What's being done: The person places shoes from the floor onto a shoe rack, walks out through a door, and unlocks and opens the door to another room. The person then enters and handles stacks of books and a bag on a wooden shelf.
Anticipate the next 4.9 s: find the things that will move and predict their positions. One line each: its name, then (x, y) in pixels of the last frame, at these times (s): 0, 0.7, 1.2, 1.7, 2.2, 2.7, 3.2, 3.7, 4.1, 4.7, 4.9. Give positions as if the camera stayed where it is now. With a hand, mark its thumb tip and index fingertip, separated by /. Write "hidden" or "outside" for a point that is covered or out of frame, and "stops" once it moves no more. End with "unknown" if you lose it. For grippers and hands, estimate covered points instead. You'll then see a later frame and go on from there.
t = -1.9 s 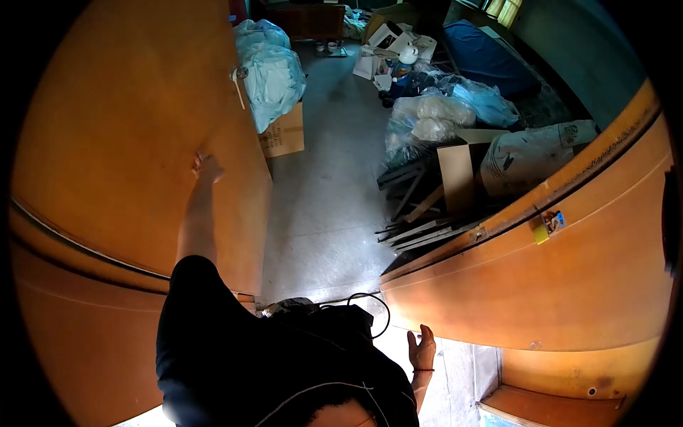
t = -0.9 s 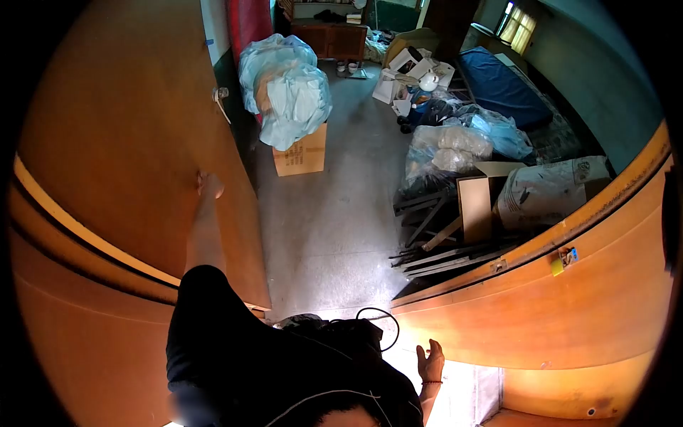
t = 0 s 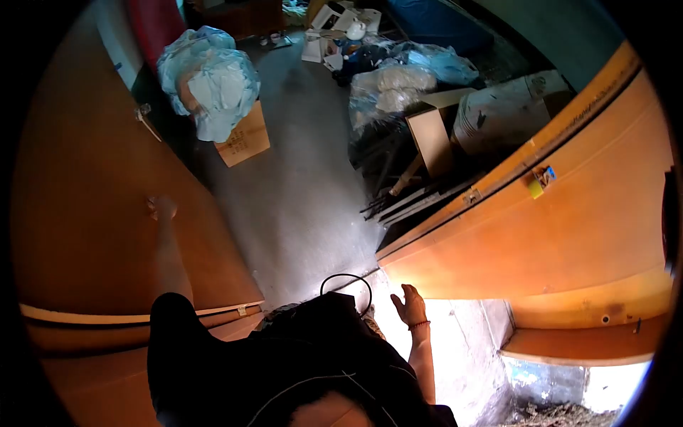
orange wooden door: (117, 197) (131, 219) (129, 223) (153, 73) stops
left hand: (170, 204)/(160, 199) (192, 221)/(184, 219) (220, 234)/(222, 236) (248, 141)/(245, 147) (286, 47)/(276, 39) (291, 18)/(281, 14) (274, 13)/(267, 13) (268, 17)/(264, 17) (251, 43)/(252, 46) (234, 32)/(235, 34) (230, 31)/(229, 34)
right hand: (393, 296)/(403, 284) (394, 290)/(404, 280) (370, 165)/(383, 152) (332, 83)/(345, 73) (326, 47)/(346, 36) (322, 16)/(333, 7) (299, 7)/outside (295, 6)/(298, 3) outside (257, 3)/(256, 3) (249, 8)/(248, 8)

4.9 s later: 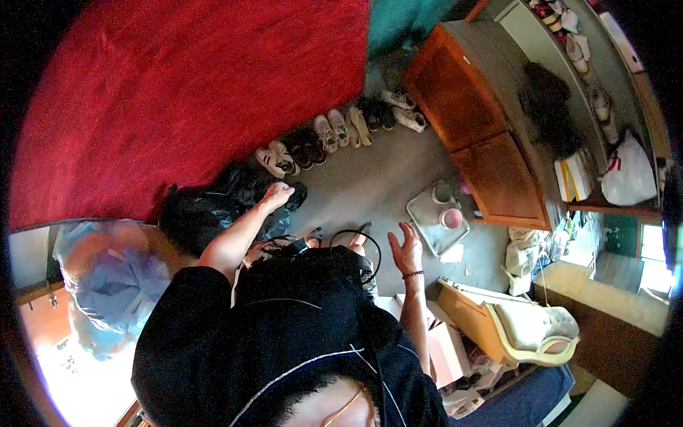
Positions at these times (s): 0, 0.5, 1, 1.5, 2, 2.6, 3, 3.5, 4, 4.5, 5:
pair of white lace-up sneakers: (332, 130) (332, 130) (332, 130) (332, 130) (336, 133) (416, 49) (466, 30) (472, 25) (461, 34) stops
pair of beige flat shoes: (357, 127) (357, 127) (357, 127) (357, 127) (362, 128) (452, 124) (518, 78) (510, 63) (506, 73) (502, 77) (497, 56)
left hand: (293, 190)/(287, 190) (363, 157)/(351, 148) (366, 141)/(359, 129) (349, 146)/(345, 138) (343, 144)/(338, 142) (405, 69)/(405, 62) (450, 45)/(451, 38) (470, 39)/(470, 35) (463, 52)/(462, 46) (466, 55)/(461, 47) (469, 53)/(466, 46)
right hand: (390, 235)/(403, 222) (405, 137)/(413, 126) (373, 139)/(377, 127) (359, 145)/(359, 133) (363, 141)/(365, 138) (455, 128)/(456, 129) (523, 88)/(522, 90) (505, 65)/(509, 66) (509, 86)/(509, 80) (498, 71)/(504, 80) (502, 55)/(504, 57)

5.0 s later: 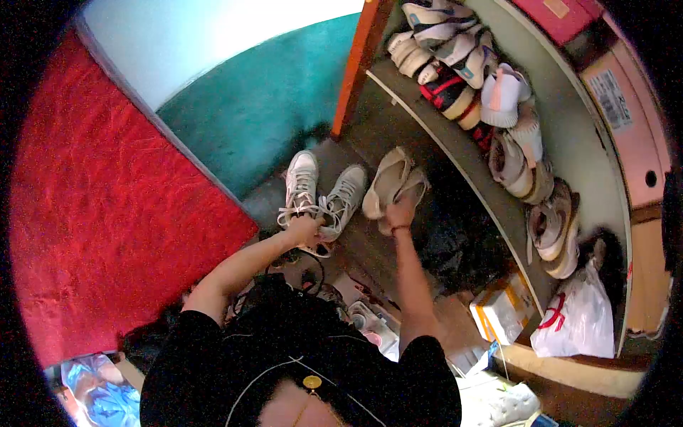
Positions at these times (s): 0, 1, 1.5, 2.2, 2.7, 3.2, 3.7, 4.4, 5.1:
pair of white lace-up sneakers: (322, 195) (328, 201) (336, 203) (417, 168) (374, 190) stops
pair of beige flat shoes: (395, 187) (371, 136) stops
pair of white sneakers with black stripes: (201, 301) (201, 301) (201, 301) (201, 301) (201, 301) (201, 301) (201, 301) (201, 304) (212, 325)
pair of dark sneakers with white soles: (222, 288) (222, 288) (222, 288) (222, 288) (222, 288) (222, 288) (222, 288) (219, 289) (228, 300)
left hand: (323, 240)/(324, 222) (305, 244)/(314, 225) (323, 242)/(329, 224) (285, 198)/(282, 180) (226, 333)/(222, 333) (204, 340)/(206, 342) (204, 341)/(200, 335) (212, 316)/(209, 314) (209, 336)/(209, 333)
right hand: (391, 199)/(398, 197) (316, 241)/(319, 212) (335, 235)/(337, 221) (413, 184)/(422, 175) (309, 226)/(306, 215) (242, 282)/(242, 276) (217, 321)/(215, 313) (227, 312)/(221, 304) (223, 308)/(235, 302)

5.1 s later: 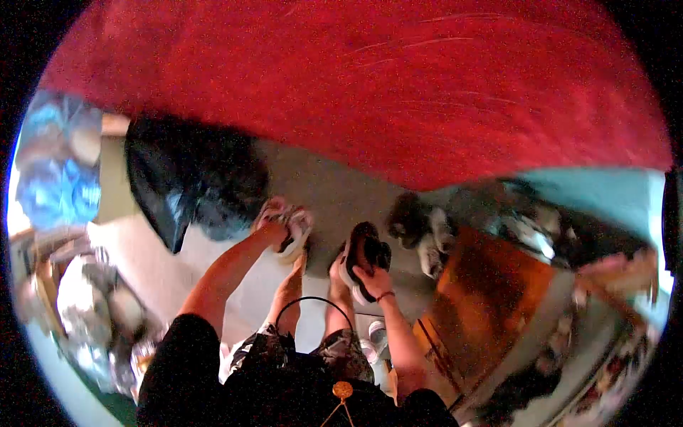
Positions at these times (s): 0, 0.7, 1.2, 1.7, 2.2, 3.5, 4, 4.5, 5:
pair of white sneakers with black stripes: (284, 226) (370, 301) (546, 391) (530, 370) (522, 359) outside (515, 414) (510, 411) (510, 411)
pair of dark sneakers with white soles: (365, 259) outside outside (523, 394) (516, 391) stops
left hand: (276, 246)/(277, 239) (336, 344)/(346, 320) outside/(548, 414) (511, 396)/(517, 387) (486, 378)/(494, 374) (451, 279)/(454, 266) (331, 298)/(325, 288) (308, 294)/(302, 290) (350, 247)/(348, 242)
right hand: (356, 269)/(366, 268) outside outside (517, 398)/(519, 399) (494, 387)/(517, 382) outside (514, 416)/(518, 420) (448, 342)/(452, 335) (409, 271)/(419, 262)

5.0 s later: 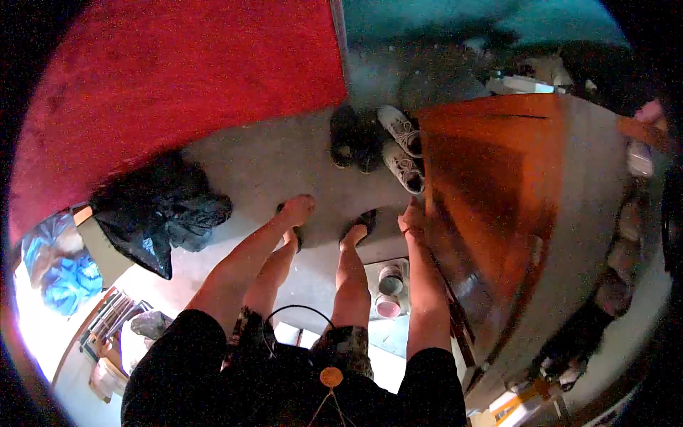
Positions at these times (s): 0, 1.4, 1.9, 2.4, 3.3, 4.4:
pair of black shoes: (355, 139) (248, 204) (119, 258) hidden (608, 296) (608, 296)
pair of white sneakers with dark red lining: (401, 148) (347, 195) outside (602, 401) (561, 357) hidden
left hand: (312, 211)/(310, 206) (241, 217)/(234, 210) (97, 255)/(100, 216) unknown
right hand: (401, 215)/(410, 199) (354, 207)/(359, 199) outside/(487, 400) (590, 365)/(583, 370) (544, 343)/(568, 326) (162, 382)/(155, 361)

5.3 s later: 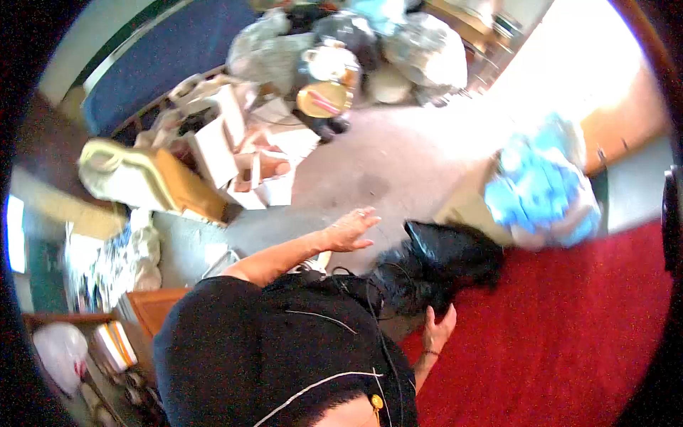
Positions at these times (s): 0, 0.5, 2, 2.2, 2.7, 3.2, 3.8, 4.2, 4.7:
left hand: (369, 244)/(377, 218) (335, 156)/(332, 126) (289, 151)/(275, 149) (257, 158)/(244, 157) (168, 251)/(157, 252) (136, 256)/(119, 264) (119, 274)/(107, 282) (107, 276)/(98, 283) (75, 279)/(66, 287)
right hand: (429, 309)/(453, 304) (395, 173)/(419, 154) (343, 118)/(342, 103) (309, 117)/(309, 102) (183, 166)/(182, 152) (139, 161)/(140, 143) (138, 162)/(141, 147) (136, 159)/(140, 141) (97, 200)/(93, 194)

